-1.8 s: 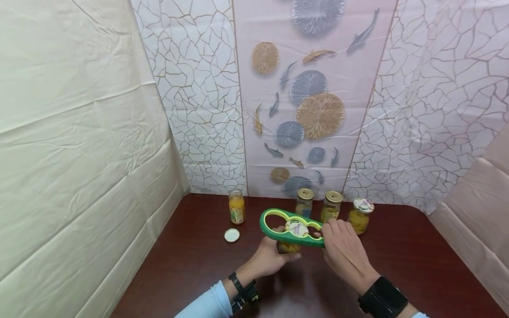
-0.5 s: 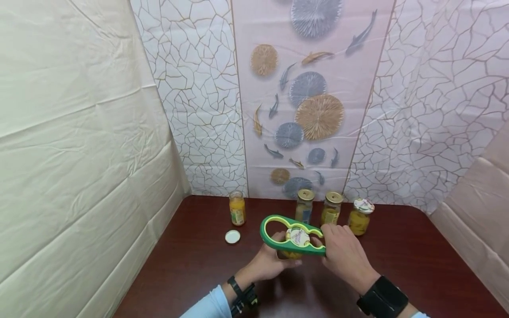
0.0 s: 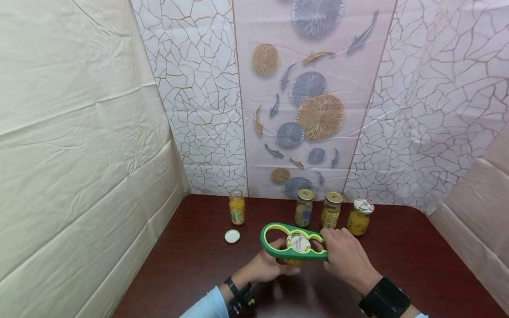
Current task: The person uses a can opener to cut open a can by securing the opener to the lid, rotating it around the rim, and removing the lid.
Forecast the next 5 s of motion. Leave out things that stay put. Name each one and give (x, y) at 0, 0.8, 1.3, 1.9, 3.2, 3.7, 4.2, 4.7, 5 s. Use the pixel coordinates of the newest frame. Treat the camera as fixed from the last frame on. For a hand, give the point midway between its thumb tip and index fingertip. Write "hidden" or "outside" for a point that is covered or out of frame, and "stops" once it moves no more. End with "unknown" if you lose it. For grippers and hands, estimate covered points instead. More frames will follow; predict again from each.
small glass jar of yellow pieces: (292, 260) (292, 264) (293, 265) (286, 259) (270, 232) (269, 220) (269, 210) stops
white patterned jar lid: (299, 244) (300, 248) (302, 248) (302, 249) (304, 253) stops
left hand: (303, 253) (303, 259) (304, 258) (298, 254) (277, 229) (277, 219) (275, 206) stops

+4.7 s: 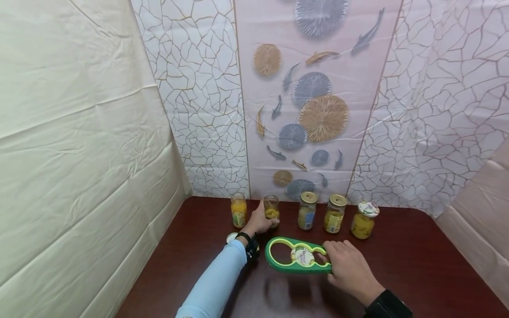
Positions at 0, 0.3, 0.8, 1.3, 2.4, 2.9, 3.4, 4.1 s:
green and yellow jar opener: (302, 256) (303, 257) (301, 260) (308, 263) (310, 263) (310, 261) (306, 264) (295, 261)
white patterned jar lid: (303, 256) (304, 258) (302, 261) (310, 263) (311, 263) (312, 262) (307, 264) (297, 262)
left hand: (276, 206) (275, 206) (274, 210) (277, 219) (278, 259) (281, 264) (287, 266) (302, 256)
right hand: (329, 258) (329, 259) (327, 259) (332, 259) (336, 262) (336, 260) (331, 262) (319, 259)

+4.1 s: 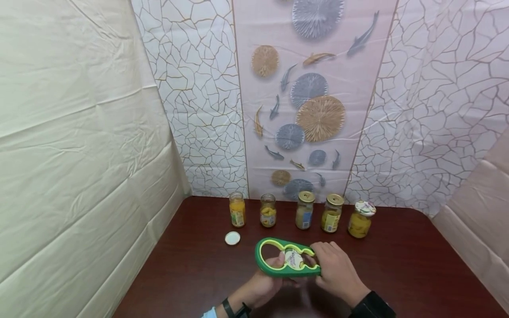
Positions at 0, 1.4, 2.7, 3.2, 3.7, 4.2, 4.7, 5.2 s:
green and yellow jar opener: (292, 259) (300, 256) (307, 257) (306, 253) (305, 254) (306, 256) (308, 255) (309, 252)
white patterned jar lid: (293, 260) (284, 258) (269, 258) (268, 248) (268, 236) stops
left hand: (298, 253) (293, 257) (276, 260) (277, 249) (276, 235) stops
right hand: (315, 258) (320, 251) (327, 254) (326, 253) (324, 253) (326, 254) (329, 255) (332, 253)

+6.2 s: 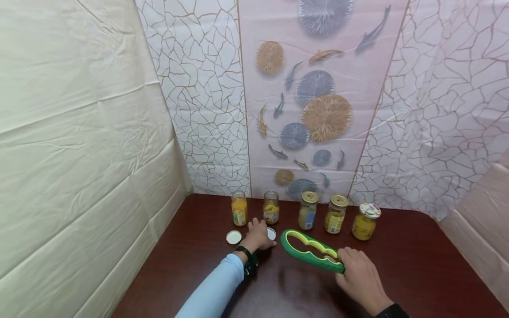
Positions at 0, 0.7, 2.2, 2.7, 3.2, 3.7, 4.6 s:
green and yellow jar opener: (315, 253) (323, 249) (329, 249) (326, 247) (327, 247) (329, 248) (333, 246)
left hand: (275, 232) (277, 245) (266, 257) (269, 259) (272, 258) (286, 230) (313, 206)
right hand: (345, 265) (351, 263) (358, 266) (356, 264) (357, 264) (357, 264) (358, 260)

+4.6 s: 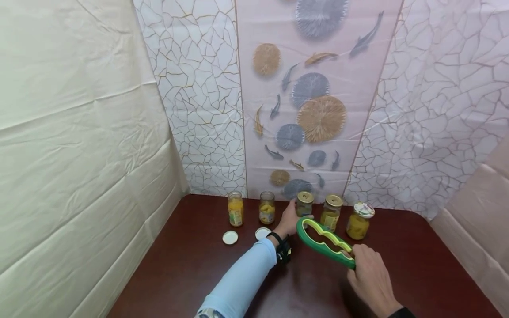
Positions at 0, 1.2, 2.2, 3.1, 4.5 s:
green and yellow jar opener: (328, 245) (328, 248) (320, 223) (312, 224) (304, 229)
glass jar with blue label: (304, 209) (304, 209) (302, 234) (302, 242) (295, 248)
gold metal jar lid: (305, 197) (305, 198) (310, 214) (310, 224) (304, 228)
left hand: (308, 206) (309, 206) (313, 224) (312, 232) (307, 236)
right hand: (352, 258) (351, 262) (348, 237) (345, 234) (337, 235)

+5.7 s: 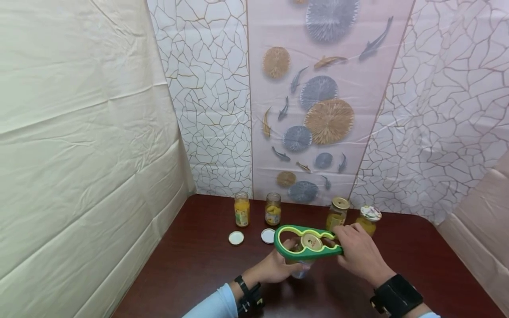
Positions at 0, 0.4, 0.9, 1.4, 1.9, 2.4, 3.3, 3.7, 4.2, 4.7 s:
green and yellow jar opener: (311, 243) (310, 245) (311, 245) (311, 246) (316, 244) (328, 250) (330, 256) (329, 257) stops
glass jar with blue label: (301, 261) (300, 265) (300, 266) (301, 267) (299, 262) (288, 255) (284, 255) (288, 255) (298, 246) (303, 234)
gold metal jar lid: (312, 242) (311, 243) (311, 244) (311, 245) (316, 244) (328, 251) (331, 256) (330, 258) stops
left hand: (311, 249) (310, 252) (309, 252) (310, 253) (309, 250) (298, 249) (294, 247) (297, 247) (307, 241) (309, 230)
right hand: (340, 240) (338, 240) (338, 241) (338, 242) (342, 241) (354, 251) (357, 259) (356, 261) stops

